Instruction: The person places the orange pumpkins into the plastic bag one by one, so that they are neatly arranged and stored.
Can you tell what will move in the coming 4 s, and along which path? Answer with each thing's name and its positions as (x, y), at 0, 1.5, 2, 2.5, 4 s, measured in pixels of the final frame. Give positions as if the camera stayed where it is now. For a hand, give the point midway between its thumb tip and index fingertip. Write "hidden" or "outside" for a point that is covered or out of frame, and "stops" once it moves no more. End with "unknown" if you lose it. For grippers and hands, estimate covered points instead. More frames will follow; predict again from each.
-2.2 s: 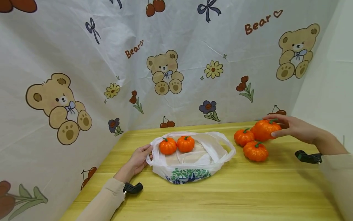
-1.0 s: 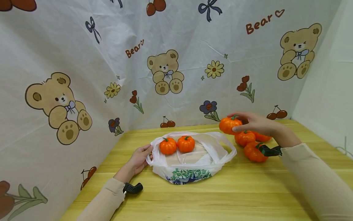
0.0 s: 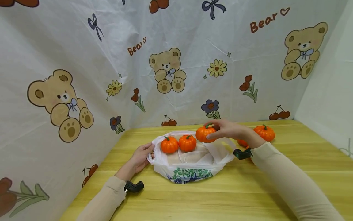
orange pumpkin: (206, 134) (204, 142) stops
right hand: (207, 133) (206, 141) (207, 142) (206, 138) (232, 130)

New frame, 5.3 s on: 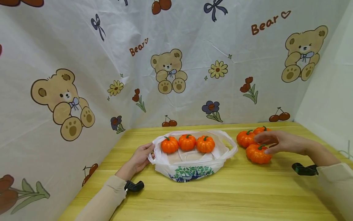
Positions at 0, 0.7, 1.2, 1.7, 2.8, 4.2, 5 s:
orange pumpkin: (258, 154) (258, 154) (260, 154) (262, 153) (246, 143) (210, 136) (189, 140)
right hand: (263, 146) (266, 151) (266, 154) (268, 153) (252, 144) (214, 137) (194, 139)

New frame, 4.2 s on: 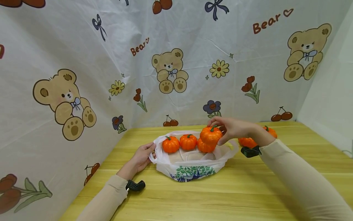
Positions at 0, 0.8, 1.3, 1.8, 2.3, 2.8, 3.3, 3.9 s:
orange pumpkin: (211, 136) (190, 140) (181, 145) (177, 151) (174, 157) stops
right hand: (215, 136) (195, 139) (186, 143) (180, 150) (178, 156) (178, 157) (180, 154) (190, 145)

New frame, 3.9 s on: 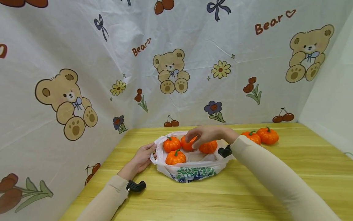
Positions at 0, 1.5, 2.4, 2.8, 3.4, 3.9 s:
right hand: (191, 146) (247, 127) (263, 122) (266, 124) (265, 131) (268, 130)

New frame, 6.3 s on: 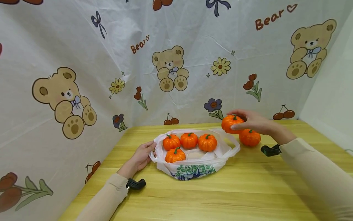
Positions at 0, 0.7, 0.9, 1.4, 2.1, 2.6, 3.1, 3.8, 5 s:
orange pumpkin: (233, 124) (216, 129) (211, 131) (201, 138) (194, 145) (193, 149) (192, 151) stops
right hand: (232, 122) (215, 127) (210, 130) (201, 137) (193, 145) (191, 148) (191, 151) (190, 153) (196, 142)

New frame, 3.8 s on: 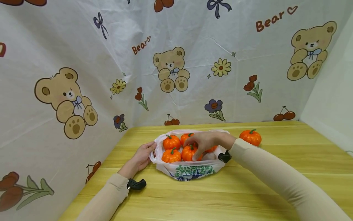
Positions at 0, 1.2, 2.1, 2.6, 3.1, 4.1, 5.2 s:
orange pumpkin: (250, 138) (250, 138) (250, 138) (250, 138) (250, 138) (250, 139) (240, 127)
right hand: (190, 154) (197, 142) (226, 127) (243, 126) (249, 131) (247, 138) (239, 127)

